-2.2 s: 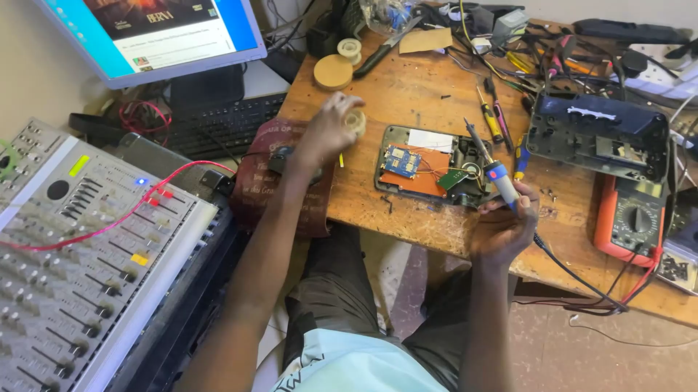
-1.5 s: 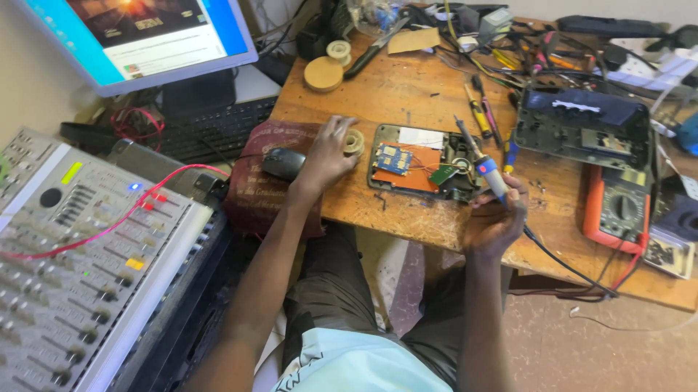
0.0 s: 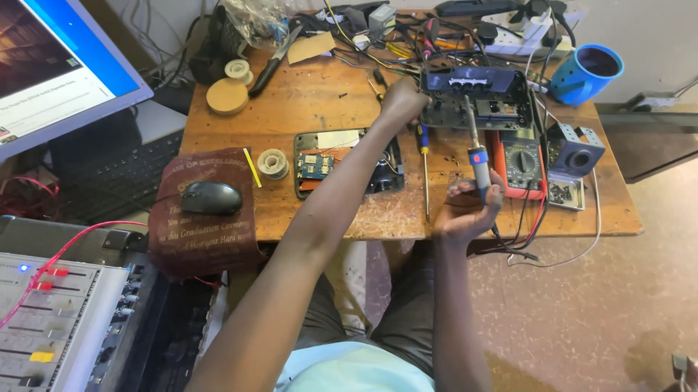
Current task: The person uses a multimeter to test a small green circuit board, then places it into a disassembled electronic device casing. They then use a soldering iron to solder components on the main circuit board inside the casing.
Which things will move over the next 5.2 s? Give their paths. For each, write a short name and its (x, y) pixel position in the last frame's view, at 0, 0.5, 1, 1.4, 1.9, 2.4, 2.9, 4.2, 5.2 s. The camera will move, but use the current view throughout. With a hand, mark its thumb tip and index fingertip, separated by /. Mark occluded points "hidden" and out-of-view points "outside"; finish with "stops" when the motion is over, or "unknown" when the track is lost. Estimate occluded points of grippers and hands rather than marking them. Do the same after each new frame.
blue and grey soldering iron: (479, 163) (477, 165) (474, 162) (524, 172) (559, 183) (596, 205) (596, 181) hidden hidden
black plastic casing cover: (476, 98) (429, 69) (333, 84) (331, 98) stops
left hand: (430, 103)/(425, 107) (375, 77)/(378, 86) (288, 94)/(288, 96) (278, 108)/(282, 103) (445, 118)/(451, 113) (562, 178)/(571, 161) (552, 179)/(567, 164) (310, 188)/(300, 161) (265, 162)/(246, 147)
right hand: (500, 187)/(493, 172) (494, 189)/(489, 176) (491, 188)/(486, 174) (549, 199)/(544, 183) (578, 209)/(574, 198) (611, 225)/(608, 222) (604, 174)/(608, 181) (337, 176)/(335, 158) (337, 183)/(342, 173)

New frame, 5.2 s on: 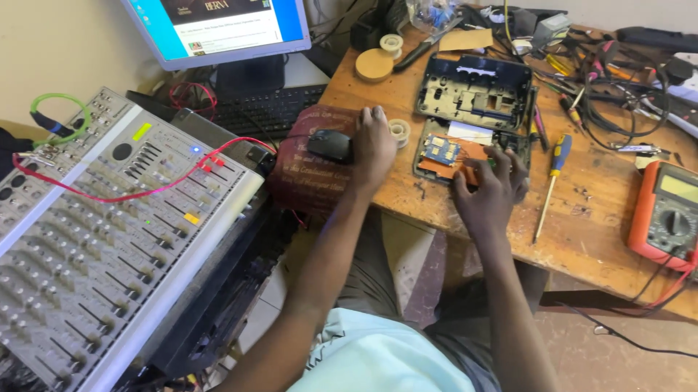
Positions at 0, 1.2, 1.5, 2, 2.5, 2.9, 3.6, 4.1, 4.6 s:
orange multimeter: (669, 217) (669, 217) (669, 217) (669, 217) (669, 217) (674, 211) (640, 201) (591, 189) (589, 187)
thin yellow LED strip: hidden hidden hidden (475, 181) (465, 177) (457, 174) stops
left hand: (392, 134)/(382, 115) (460, 182)/(472, 175) (454, 183)/(470, 183) (454, 186)/(473, 181) (456, 183)/(476, 178) (573, 249)/(603, 230) (601, 250)/(638, 217) (581, 242)/(592, 201) (579, 238)/(591, 202)
right hand: (459, 174)/(468, 166) (506, 181)/(513, 170) (509, 180)/(514, 170) (508, 181)/(515, 172) (513, 183)/(519, 171) (683, 228)/outside (649, 219)/(651, 212) (598, 206)/(607, 197) (596, 204)/(605, 198)

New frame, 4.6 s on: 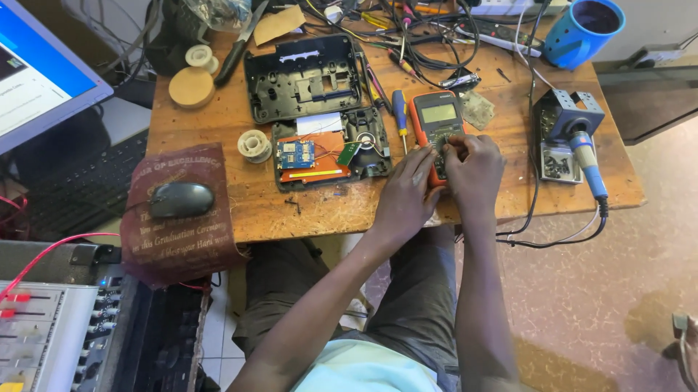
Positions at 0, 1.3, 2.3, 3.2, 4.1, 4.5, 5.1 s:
right hand: (446, 148)/(451, 140) (476, 152)/(470, 138) (450, 144)/(461, 149) (455, 152)/(451, 139) (451, 141)/(459, 136) (461, 143)/(463, 138) (449, 147)/(460, 137)

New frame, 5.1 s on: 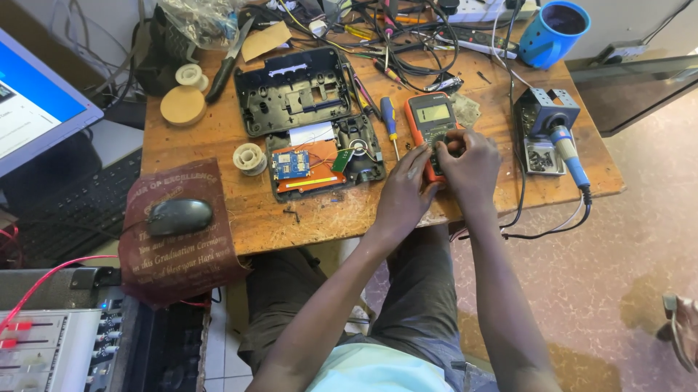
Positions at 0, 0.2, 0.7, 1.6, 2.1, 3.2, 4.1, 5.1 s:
red multimeter probe: hidden hidden hidden hidden (424, 163) (349, 163) (352, 167) (293, 182)
black multimeter probe: hidden hidden hidden hidden hidden (356, 171) (377, 158) (353, 155)
left hand: (438, 186)/(430, 151) (440, 187)/(430, 151) (443, 188)/(429, 152) (426, 176)/(423, 157) (421, 171)/(421, 156) (351, 130)/(351, 126) (346, 145)/(348, 132) (285, 166)/(301, 157)
right hand: (437, 147)/(447, 137) (438, 147)/(446, 137) (460, 205)/(474, 183) (445, 155)/(422, 157) (433, 169)/(437, 145) (355, 189)/(370, 170) (363, 168)/(365, 174) (342, 164)/(344, 167)

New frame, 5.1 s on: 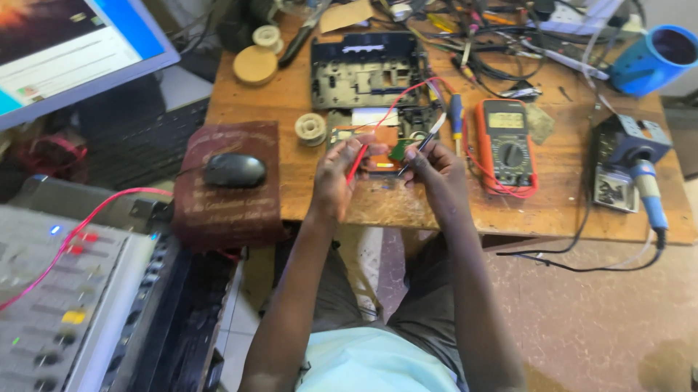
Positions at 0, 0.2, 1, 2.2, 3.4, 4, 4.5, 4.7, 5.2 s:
red multimeter probe: (358, 160) (330, 148) (365, 147) (379, 144) stops
left hand: (354, 142)/(370, 136) (321, 147)/(351, 121) (377, 153)/(356, 119) (389, 143)/(379, 127) stops

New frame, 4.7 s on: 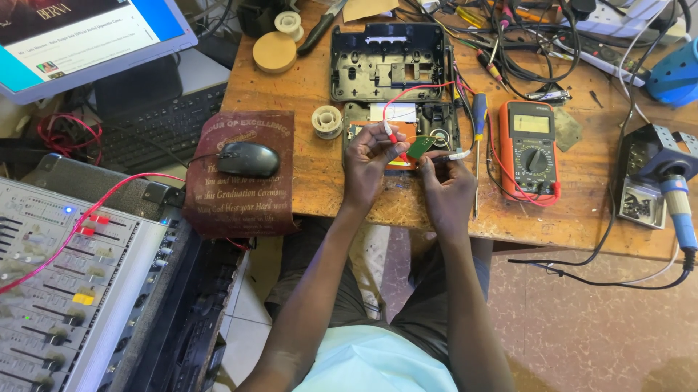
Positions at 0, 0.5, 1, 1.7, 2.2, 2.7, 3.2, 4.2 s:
red multimeter probe: (396, 143) (397, 143) (397, 144) (396, 130) (385, 123) (388, 121) (389, 125) (400, 128)
black multimeter probe: (443, 159) (443, 159) (443, 160) (445, 157) (423, 165) (424, 160) (428, 161) (446, 157)
left hand: (407, 145)/(398, 129) (407, 145)/(399, 129) (409, 146)/(400, 130) (406, 137)/(403, 115) (390, 120)/(389, 104) (391, 117)/(389, 103) (391, 122)/(390, 110) (403, 127)/(408, 114)
right hand: (425, 158)/(424, 157) (427, 157)/(425, 158) (427, 155)/(425, 156) (426, 155)/(427, 151) (399, 170)/(406, 157) (408, 160)/(408, 149) (414, 159)/(411, 150) (430, 154)/(430, 150)

